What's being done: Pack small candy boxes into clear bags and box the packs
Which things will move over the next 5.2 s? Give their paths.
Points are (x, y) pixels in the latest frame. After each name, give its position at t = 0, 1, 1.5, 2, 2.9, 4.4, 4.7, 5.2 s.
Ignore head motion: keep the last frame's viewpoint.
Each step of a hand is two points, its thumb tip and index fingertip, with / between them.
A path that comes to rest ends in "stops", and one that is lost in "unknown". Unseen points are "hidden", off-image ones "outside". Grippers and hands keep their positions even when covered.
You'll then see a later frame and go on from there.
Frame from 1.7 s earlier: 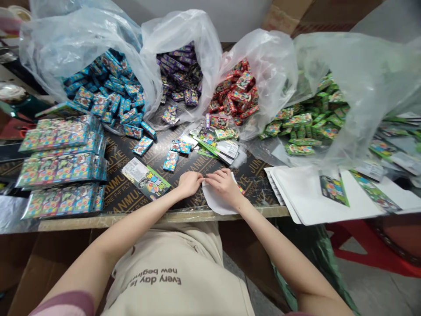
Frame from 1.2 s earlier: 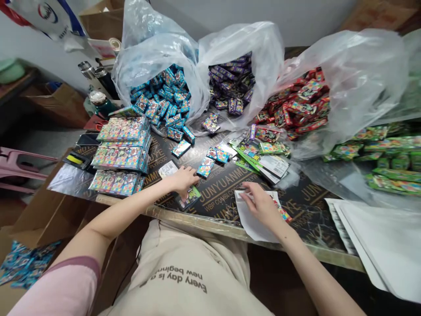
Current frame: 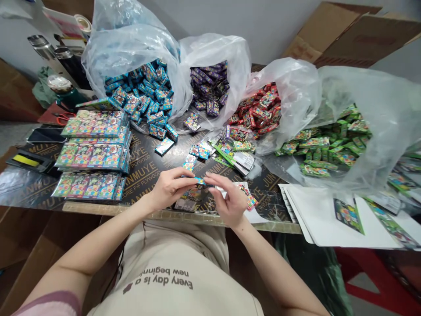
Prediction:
filled clear candy pack: (192, 191) (188, 188) (115, 191) (87, 184) stops
clear bag with printed card: hidden hidden hidden (230, 154) (176, 164) (188, 180) (196, 180) (194, 188)
left hand: (193, 186)/(200, 183) (192, 183)/(188, 180) (116, 211)/(123, 199) (114, 196)/(113, 184) (183, 166)/(191, 159) (186, 179)/(185, 179) (189, 186)/(190, 177) (183, 169)/(190, 171)
right hand: (212, 187)/(209, 179) (192, 175)/(201, 171) (227, 157)/(234, 148) (237, 158)/(239, 161) (183, 184)/(179, 177) (190, 193)/(188, 184) (196, 177)/(199, 170) (207, 167)/(202, 169)

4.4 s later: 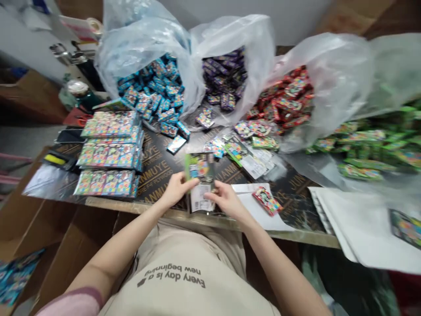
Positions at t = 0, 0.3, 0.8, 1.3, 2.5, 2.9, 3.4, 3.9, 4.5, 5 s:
clear bag with printed card: (201, 182) (210, 182) (207, 192) (214, 197) (187, 186) (181, 184) (183, 186) (184, 187) (181, 190) (173, 190)
blue candy box: (214, 149) (214, 149) (214, 149) (214, 149) (219, 148) (201, 179) (219, 191) (209, 189) hidden hidden
purple candy box: (244, 130) (244, 130) (244, 130) (244, 130) (244, 130) (244, 130) (244, 130) (244, 130) (245, 129) (220, 177)
left hand: (199, 180)/(197, 181) (202, 188)/(203, 178) (195, 170)/(203, 173) (209, 184)/(209, 182) (177, 176)/(175, 172) (206, 177)/(202, 182) (187, 201)/(201, 179) (190, 200)/(197, 170) (194, 204)/(207, 190) (189, 200)/(199, 184)
right hand: (203, 195)/(201, 185) (209, 179)/(213, 171) (222, 169)/(217, 171) (230, 186)/(225, 181) (221, 158)/(221, 145) (203, 200)/(208, 168) (218, 200)/(223, 180) (209, 203)/(217, 173) (243, 135)/(248, 125) (215, 174)/(219, 159)

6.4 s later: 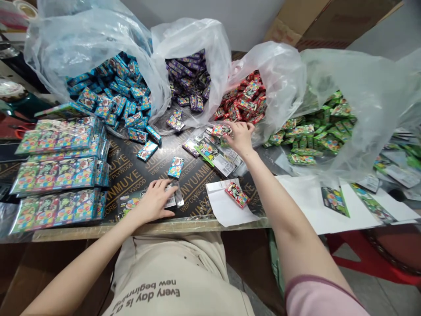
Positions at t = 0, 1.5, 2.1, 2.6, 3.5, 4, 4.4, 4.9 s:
clear bag with printed card: (150, 201) (154, 200) (139, 205) (151, 198) (169, 196) (169, 206) (173, 208) (180, 208)
green candy box: hidden (227, 142) (180, 195) (184, 192) hidden hidden hidden hidden
left hand: (174, 211)/(178, 187) (166, 209)/(179, 185) (183, 189)/(181, 186) (160, 210)/(161, 177) (157, 172)/(168, 174) (158, 182)/(166, 180) (171, 186)/(167, 181) (173, 190)/(173, 192)
right hand: (221, 136)/(223, 125) (214, 150)/(226, 139) (176, 211)/(189, 173) (184, 201)/(185, 176) (179, 165)/(184, 161) (188, 173)/(188, 167) (186, 182)/(185, 178) (190, 188)/(184, 188)

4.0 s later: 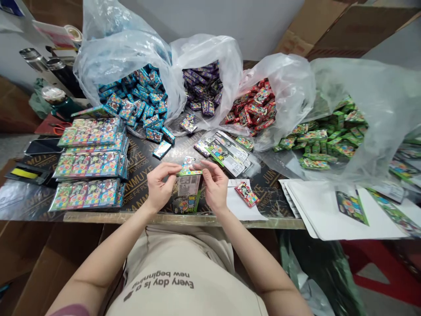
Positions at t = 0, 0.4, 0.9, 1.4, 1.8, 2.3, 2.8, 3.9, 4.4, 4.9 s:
clear bag with printed card: (187, 190) (192, 192) (198, 193) (196, 193) (196, 193) (195, 192) (194, 193) (166, 181) (184, 186) (185, 191)
white sticker sheet: (242, 201) (242, 201) (242, 201) (237, 202) (233, 204) (231, 204) (240, 206) (233, 205) stops
left hand: (176, 172)/(183, 171) (188, 176)/(184, 172) (190, 179)/(189, 182) (188, 178)/(196, 178) (188, 178)/(196, 177) (189, 179)/(197, 177) (189, 178)/(186, 182) (172, 200)/(185, 186) (188, 176)/(192, 165) (186, 184)/(192, 180)
right hand: (203, 165)/(203, 161) (201, 173)/(200, 170) (205, 178)/(200, 178) (230, 182)/(230, 182) (226, 185)/(225, 186) (228, 187)/(226, 192) (199, 174)/(204, 174) (232, 185)/(229, 189) (210, 177)/(212, 162) (203, 184)/(198, 177)

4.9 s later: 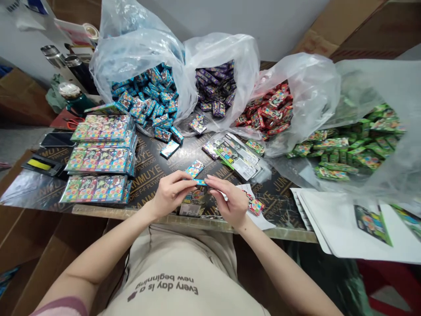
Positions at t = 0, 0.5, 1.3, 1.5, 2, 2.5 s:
clear bag with printed card: (195, 195) (193, 198) (193, 187) (167, 215) (93, 186) (95, 187)
left hand: (195, 187)/(200, 183) (196, 186)/(191, 189) (198, 193)/(192, 183) (169, 216)/(175, 206) (114, 204)/(110, 189) (197, 194)/(201, 188)
right hand: (212, 188)/(207, 180) (196, 184)/(202, 186) (201, 169)/(201, 163) (220, 156)/(215, 157) (226, 181)/(224, 177) (244, 174)/(242, 169)

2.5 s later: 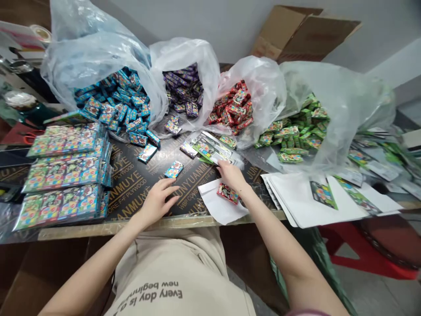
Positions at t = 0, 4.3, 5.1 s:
clear bag with printed card: (217, 154) (175, 204) (155, 195)
left hand: (177, 195)/(179, 188) (169, 200)/(171, 197) (169, 210)/(171, 181)
right hand: (220, 168)/(218, 164) (182, 190)/(174, 188) (179, 172)/(179, 163)

